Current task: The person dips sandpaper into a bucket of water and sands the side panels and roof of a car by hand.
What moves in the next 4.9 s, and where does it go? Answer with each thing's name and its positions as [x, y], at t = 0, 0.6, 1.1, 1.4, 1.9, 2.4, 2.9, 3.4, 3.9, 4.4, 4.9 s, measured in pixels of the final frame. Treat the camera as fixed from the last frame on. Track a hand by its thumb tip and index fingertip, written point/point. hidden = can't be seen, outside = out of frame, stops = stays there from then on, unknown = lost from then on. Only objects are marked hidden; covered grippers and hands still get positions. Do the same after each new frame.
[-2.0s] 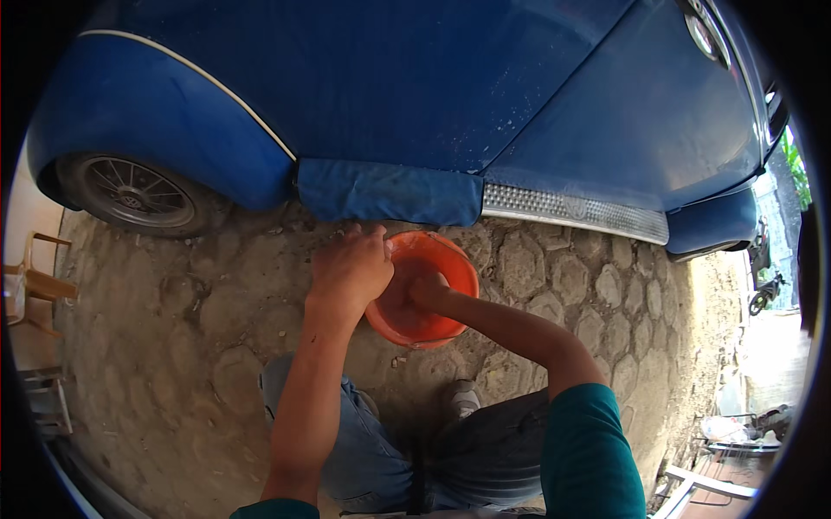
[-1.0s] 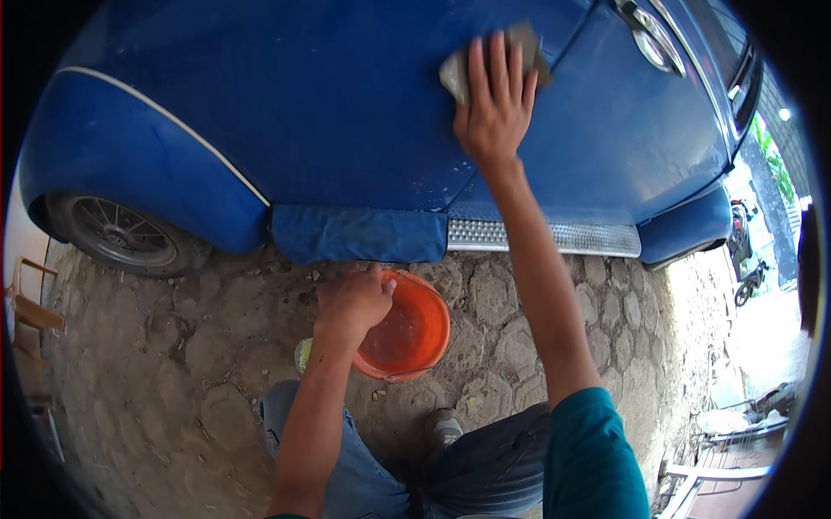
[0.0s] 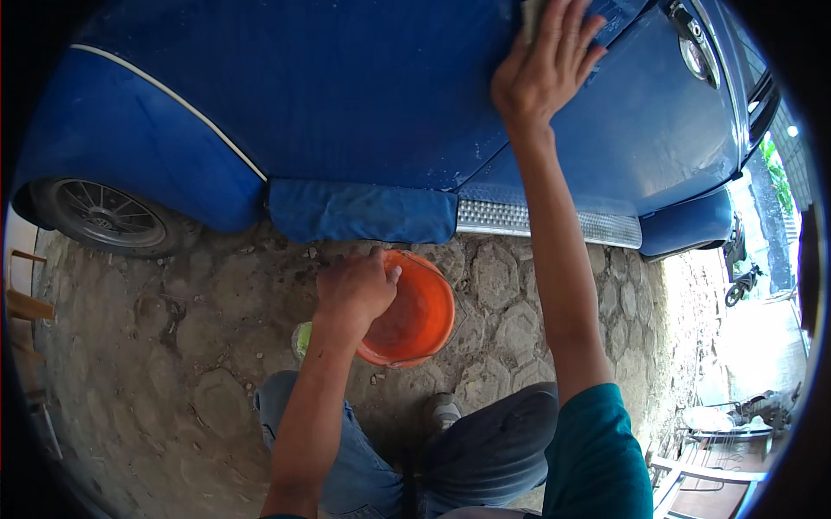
grey-brown sandpaper sheet: [532, 18] [493, 63] [512, 56] [477, 140] [457, 136] [465, 124] [392, 78] [363, 64] [352, 36] [458, 15] [562, 24]
left hand: [395, 268]/[377, 254] [405, 271]/[386, 250] [403, 275]/[387, 254] [416, 279]/[401, 257] [400, 280]/[384, 258] [402, 279]/[385, 256] [300, 305]/[281, 290] [342, 304]/[333, 288] [343, 300]/[340, 282] [335, 124]/[334, 111] [434, 64]/[433, 11]
right hand: [510, 42]/[538, 0] [494, 75]/[499, 34] [516, 56]/[524, 17] [496, 142]/[470, 120] [480, 139]/[455, 109] [473, 139]/[489, 102] [401, 93]/[411, 53] [375, 83]/[391, 40] [371, 54]/[381, 13] [457, 43]/[475, 22] [552, 62]/[573, 40]

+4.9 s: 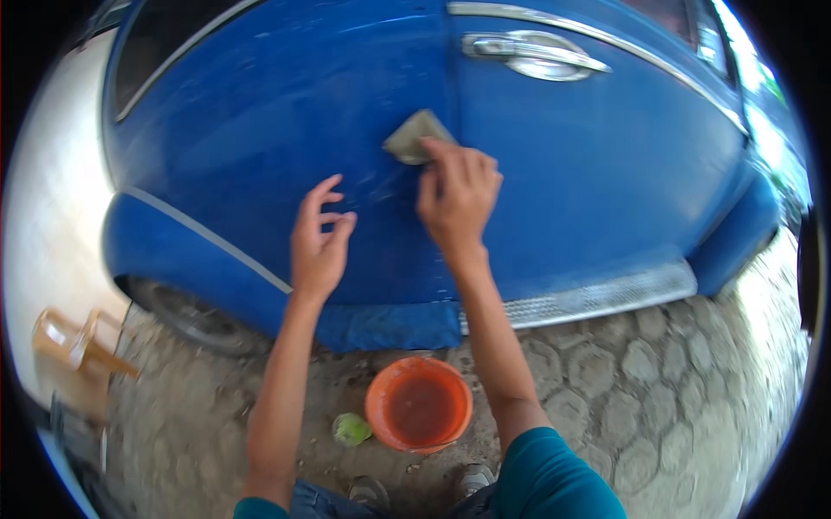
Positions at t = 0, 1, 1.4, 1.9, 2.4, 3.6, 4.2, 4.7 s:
grey-brown sandpaper sheet: [418, 138] [409, 237] [421, 247] [436, 247] [435, 239] [419, 279] [451, 123] [430, 100]
left hand: [351, 216]/[339, 179] [387, 241]/[383, 245] [398, 251]/[399, 243] [408, 248]/[407, 247] [353, 241]/[335, 255] [352, 244]/[333, 261] [356, 213]/[337, 234] [343, 217]/[333, 193]
right hand: [433, 170]/[428, 146] [408, 265]/[406, 246] [419, 240]/[440, 229] [429, 238]/[448, 256] [427, 253]/[452, 255] [423, 271]/[440, 274] [445, 128]/[482, 144] [424, 97]/[458, 110]

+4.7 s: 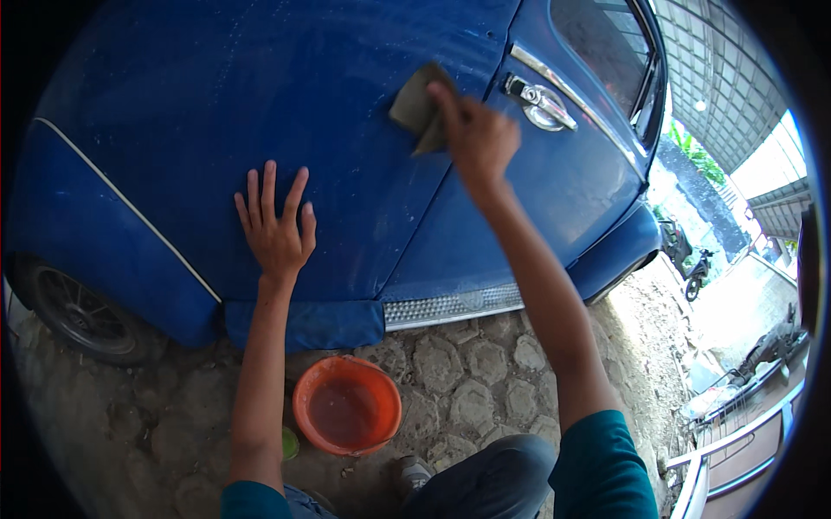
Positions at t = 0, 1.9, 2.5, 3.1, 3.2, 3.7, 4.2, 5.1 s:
grey-brown sandpaper sheet: [423, 106] [391, 174] [419, 110] [452, 42] [373, 91] [356, 85] [351, 86] [384, 143]
left hand: [304, 199]/[301, 171] [326, 196]/[335, 161] [322, 197]/[330, 163] [311, 205]/[315, 170] [307, 208]/[308, 174] [293, 215]/[286, 180] stops
right hand: [430, 103]/[451, 125] [395, 176]/[402, 169] unknown

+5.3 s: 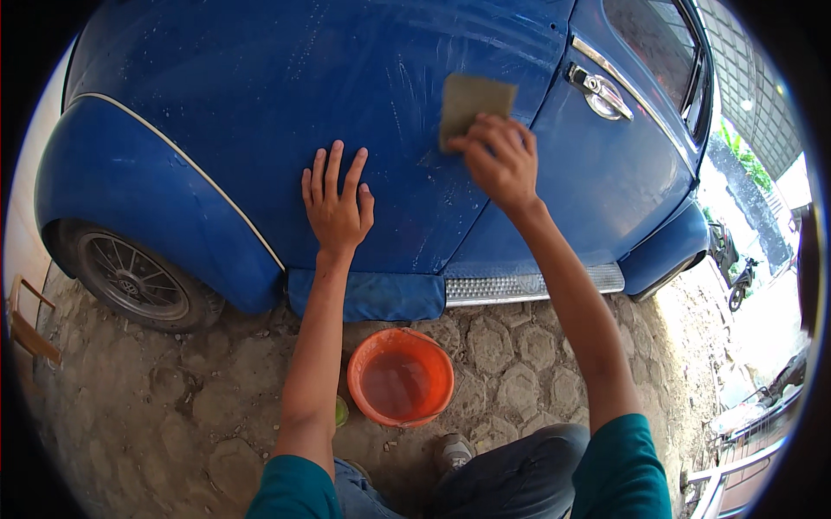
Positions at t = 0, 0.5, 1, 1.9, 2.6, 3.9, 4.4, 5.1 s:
grey-brown sandpaper sheet: [475, 109] [492, 164] [463, 158] [428, 188] [413, 213] [407, 237] [408, 236] [459, 188]
left hand: [361, 183]/[361, 152] [361, 187]/[348, 150] [354, 189]/[334, 149] [360, 191]/[341, 152] [362, 191]/[346, 153] [360, 192]/[344, 152] [357, 238]/[363, 209] [321, 228]/[339, 202]
right hand: [467, 153]/[455, 143] [469, 189]/[475, 181] [440, 181]/[450, 160] [406, 221]/[400, 195] [418, 215]/[424, 198] [419, 245]/[412, 237] [417, 243]/[409, 236] [460, 180]/[469, 158]

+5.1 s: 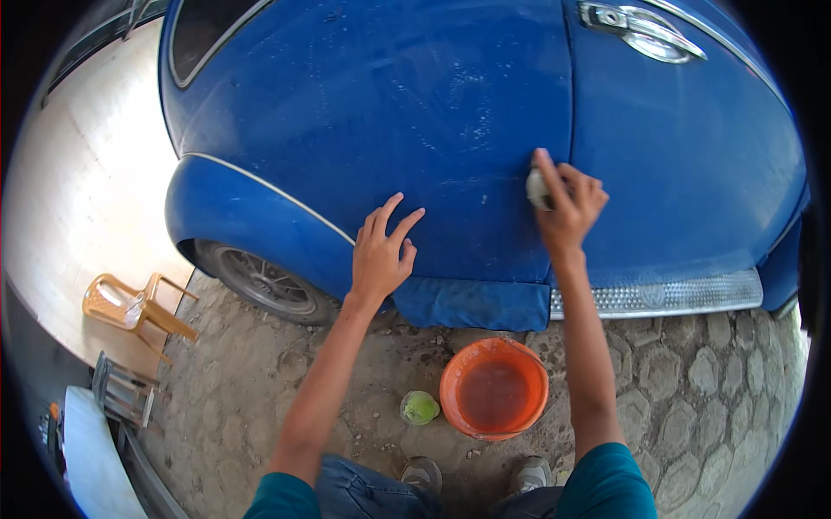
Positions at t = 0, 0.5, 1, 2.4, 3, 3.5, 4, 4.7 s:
grey-brown sandpaper sheet: [539, 188] [488, 241] [495, 251] [555, 172] [570, 172] [547, 193] [534, 211] [535, 187]
left hand: [407, 240]/[420, 216] [383, 318]/[384, 305] [431, 335]/[427, 324] [468, 311]/[464, 297] [455, 325]/[451, 312] [463, 332]/[458, 321] [470, 329]/[463, 318] [463, 337]/[458, 325]
right hand: [539, 180]/[533, 154] [490, 227]/[493, 224] [501, 241]/[501, 237] [540, 178]/[532, 175] [545, 182]/[545, 175] [537, 199]/[537, 201] [532, 212]/[522, 209] [515, 191]/[510, 183]

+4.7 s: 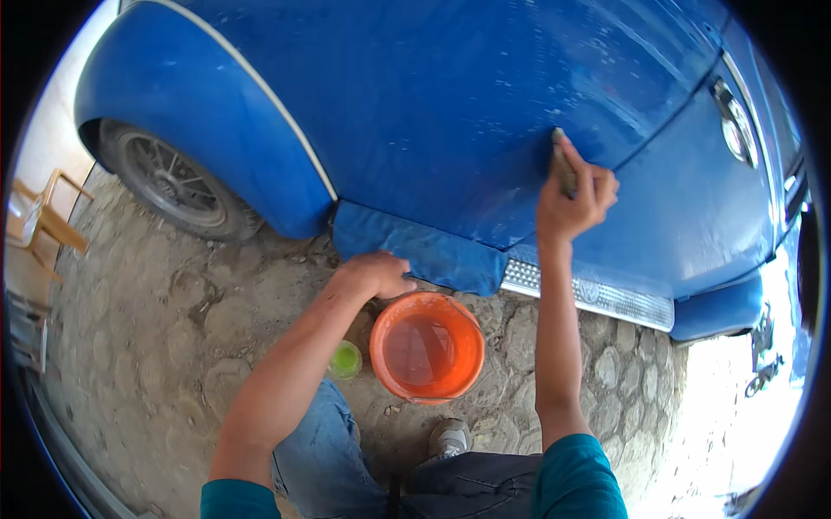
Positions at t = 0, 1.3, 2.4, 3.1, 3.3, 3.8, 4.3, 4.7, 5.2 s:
grey-brown sandpaper sheet: [564, 166] [590, 162] [517, 193] [542, 183] [446, 212] [501, 198] [546, 184] [503, 241] [468, 249]
left hand: [412, 287]/[402, 270] [407, 256]/[389, 251] [408, 267]/[395, 257] [413, 273]/[402, 260] [407, 273]/[394, 267] [424, 269]/[403, 268] [425, 261]/[405, 258] [431, 269]/[410, 264] [431, 277]/[413, 263]
right hand: [536, 158]/[542, 150] [576, 157]/[580, 156] [512, 201]/[511, 195] [534, 186]/[535, 168] [472, 209]/[464, 199] [514, 198]/[509, 190] [537, 185]/[534, 178] [515, 239]/[511, 233] [482, 241]/[474, 230]

